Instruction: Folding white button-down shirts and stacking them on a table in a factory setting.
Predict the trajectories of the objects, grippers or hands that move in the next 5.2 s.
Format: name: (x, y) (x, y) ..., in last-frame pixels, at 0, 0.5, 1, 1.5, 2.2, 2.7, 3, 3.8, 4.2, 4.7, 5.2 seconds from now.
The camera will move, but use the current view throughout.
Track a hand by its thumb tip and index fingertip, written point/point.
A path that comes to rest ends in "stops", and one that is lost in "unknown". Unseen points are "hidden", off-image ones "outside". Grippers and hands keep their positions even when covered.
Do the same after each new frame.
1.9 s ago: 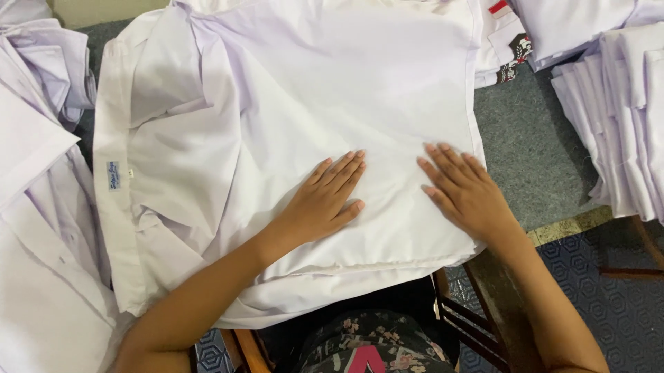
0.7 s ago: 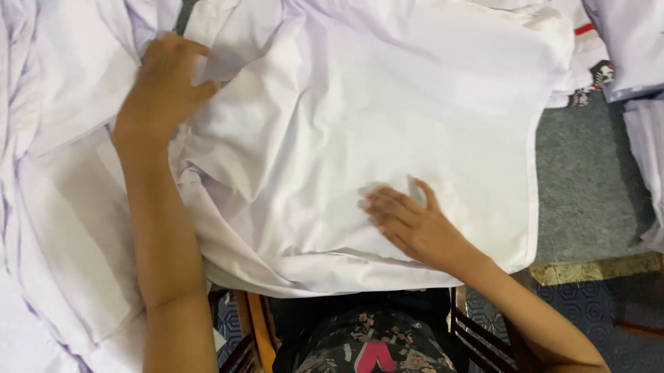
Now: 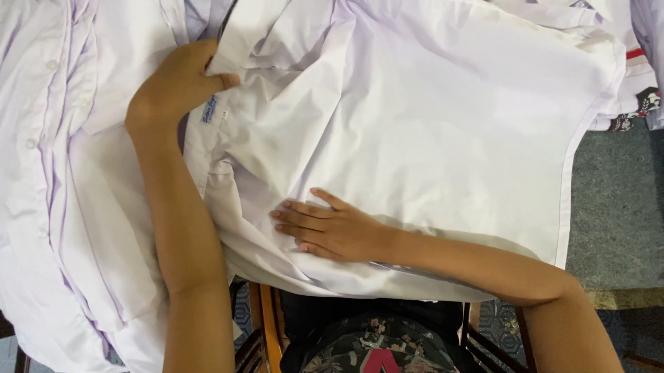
white button-down shirt: (392, 130) (384, 131) (383, 133) (384, 133) (391, 117) (390, 112) (391, 118) stops
left hand: (235, 78)/(225, 75) (222, 57)/(213, 68) (220, 57)/(207, 63) (236, 78)/(218, 84) (193, 31)/(181, 31) (233, 38)/outside (363, 132)/(374, 128) (382, 205)/(400, 151) (381, 205)/(400, 151) stops
right hand: (301, 248)/(275, 227) (399, 240)/(381, 211) (508, 218)/(506, 181) (551, 180)/(582, 162) (635, 62)/(645, 57) (593, 64)/(636, 36) (414, 195)/(411, 181) (486, 215)/(484, 182) (504, 215)/(504, 188) (548, 204)/(547, 195) (632, 195)/(633, 186)

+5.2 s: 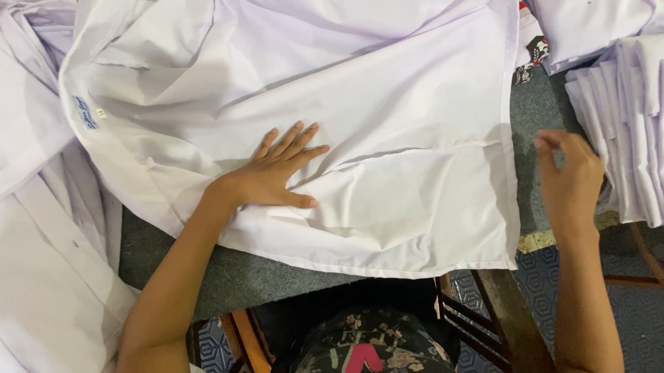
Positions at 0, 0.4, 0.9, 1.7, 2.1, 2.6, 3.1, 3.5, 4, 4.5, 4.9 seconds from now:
white button-down shirt: (303, 121) (303, 121) (303, 121) (303, 121) (303, 121) (303, 121) (303, 121) (303, 121) (303, 121) (303, 121) (316, 141)
left hand: (315, 205)/(329, 147) (316, 205)/(330, 146) (316, 206)/(329, 147) (318, 210)/(327, 152) (316, 206)/(329, 147) (393, 248)/(403, 214) (406, 263)/(413, 219) (400, 259)/(412, 225) (246, 233)/(261, 228) (175, 219)/(143, 223) (140, 265)/(101, 264)
right hand: (543, 143)/(541, 134) (518, 138)/(518, 133) (528, 131)/(519, 129) (447, 198)/(443, 177) (498, 180)/(496, 156) (424, 202)/(422, 189) (428, 193)/(427, 192) (537, 150)/(529, 164) (422, 209)/(414, 203) (339, 284)/(318, 250) (400, 263)/(345, 260)

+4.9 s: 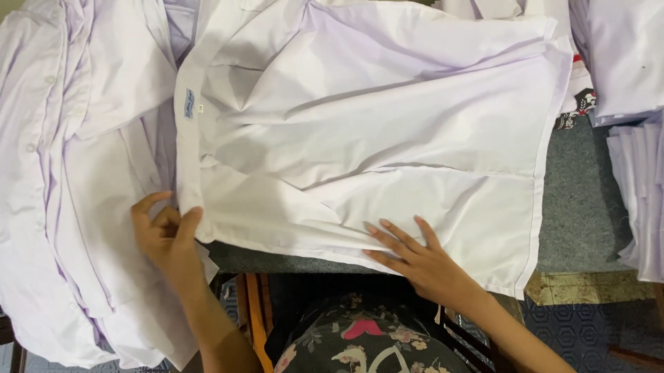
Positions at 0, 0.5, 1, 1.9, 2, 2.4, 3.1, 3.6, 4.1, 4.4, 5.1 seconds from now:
white button-down shirt: (368, 135) (353, 123) (387, 105) (383, 105) (383, 105) (384, 110) (375, 132) (372, 131) (368, 126) (371, 121) (377, 138)
left hand: (198, 209)/(171, 199) (165, 182)/(137, 178) (232, 59)/(241, 56) (248, 202)/(240, 198) (251, 202)/(241, 199) (231, 201)/(230, 202) (208, 220)/(206, 213) (222, 186)/(199, 174) (254, 151)/(256, 131) (205, 97)/(206, 119) (177, 110)/(189, 99)
right hand: (412, 267)/(364, 249) (545, 241)/(533, 221) (558, 130)/(567, 127) (540, 120)/(547, 117) (542, 121)/(549, 118) (562, 111)/(557, 117) (557, 166)/(532, 159) (541, 205)/(530, 196) (508, 206)/(511, 201) (519, 188)/(521, 196) (554, 214)/(546, 213)

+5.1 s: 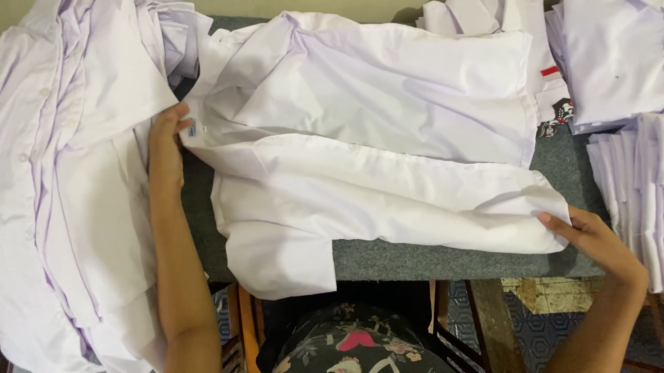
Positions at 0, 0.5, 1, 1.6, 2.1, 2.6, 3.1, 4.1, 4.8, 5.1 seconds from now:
left hand: (173, 119)/(184, 108) (193, 143)/(198, 137) (171, 116)/(191, 110) (155, 129)/(148, 108) (201, 165)/(200, 152) (149, 147)/(160, 146) (229, 145)/(226, 122) (199, 213)/(201, 217) (244, 166)/(240, 139) (248, 148)/(238, 120)
right hand: (542, 218)/(535, 218) (545, 213)/(542, 198) (546, 206)/(538, 194) (549, 189)/(544, 173) (562, 176)/(563, 163) (554, 162)/(553, 153) (538, 161)/(536, 163) (536, 183)/(540, 208) (537, 159)/(538, 167) (537, 158)/(537, 158)

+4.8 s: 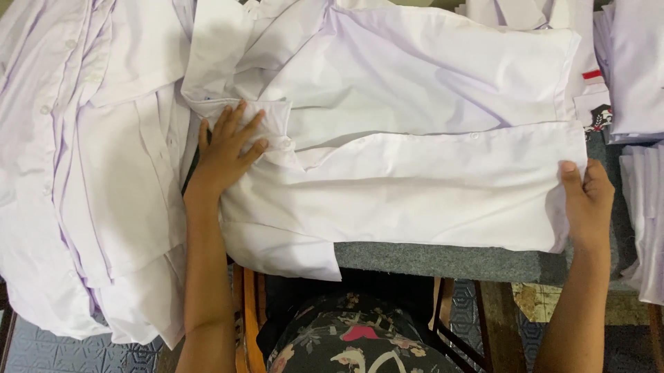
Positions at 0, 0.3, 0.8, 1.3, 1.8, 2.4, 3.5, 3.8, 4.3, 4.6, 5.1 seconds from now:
left hand: (264, 141)/(261, 113) (270, 122)/(261, 93) (214, 92)/(207, 95) (231, 165)/(217, 176) (215, 178)/(216, 191) (228, 195)/(221, 216) (222, 97)/(212, 91) (209, 88)/(192, 108) (194, 149)/(181, 128) (186, 135)/(180, 129) (164, 119)/(142, 132)
right hand: (567, 163)/(566, 172) (567, 162)/(566, 162) (560, 160)/(559, 164) (562, 146)/(566, 150) (542, 170)/(566, 165) (568, 207)/(571, 238) (557, 152)/(567, 155) stops

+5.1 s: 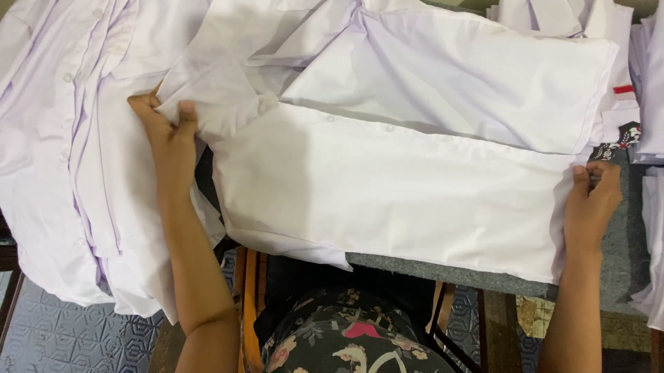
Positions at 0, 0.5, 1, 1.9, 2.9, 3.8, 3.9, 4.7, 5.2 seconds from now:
left hand: (186, 97)/(163, 107) (180, 97)/(162, 82) (203, 104)/(179, 85) (283, 169)/(273, 141) (326, 186)/(306, 149) (290, 164)/(285, 136) (282, 160)/(276, 134) (274, 158)/(274, 135) (272, 159)/(275, 136)
right hand: (580, 167)/(587, 169) (580, 168)/(587, 168) (580, 167)/(591, 168) (458, 199)/(465, 176) (332, 148)/(332, 143) (332, 207)/(319, 192) (326, 176)/(315, 155) (312, 217)/(296, 197) (304, 241)/(287, 198)

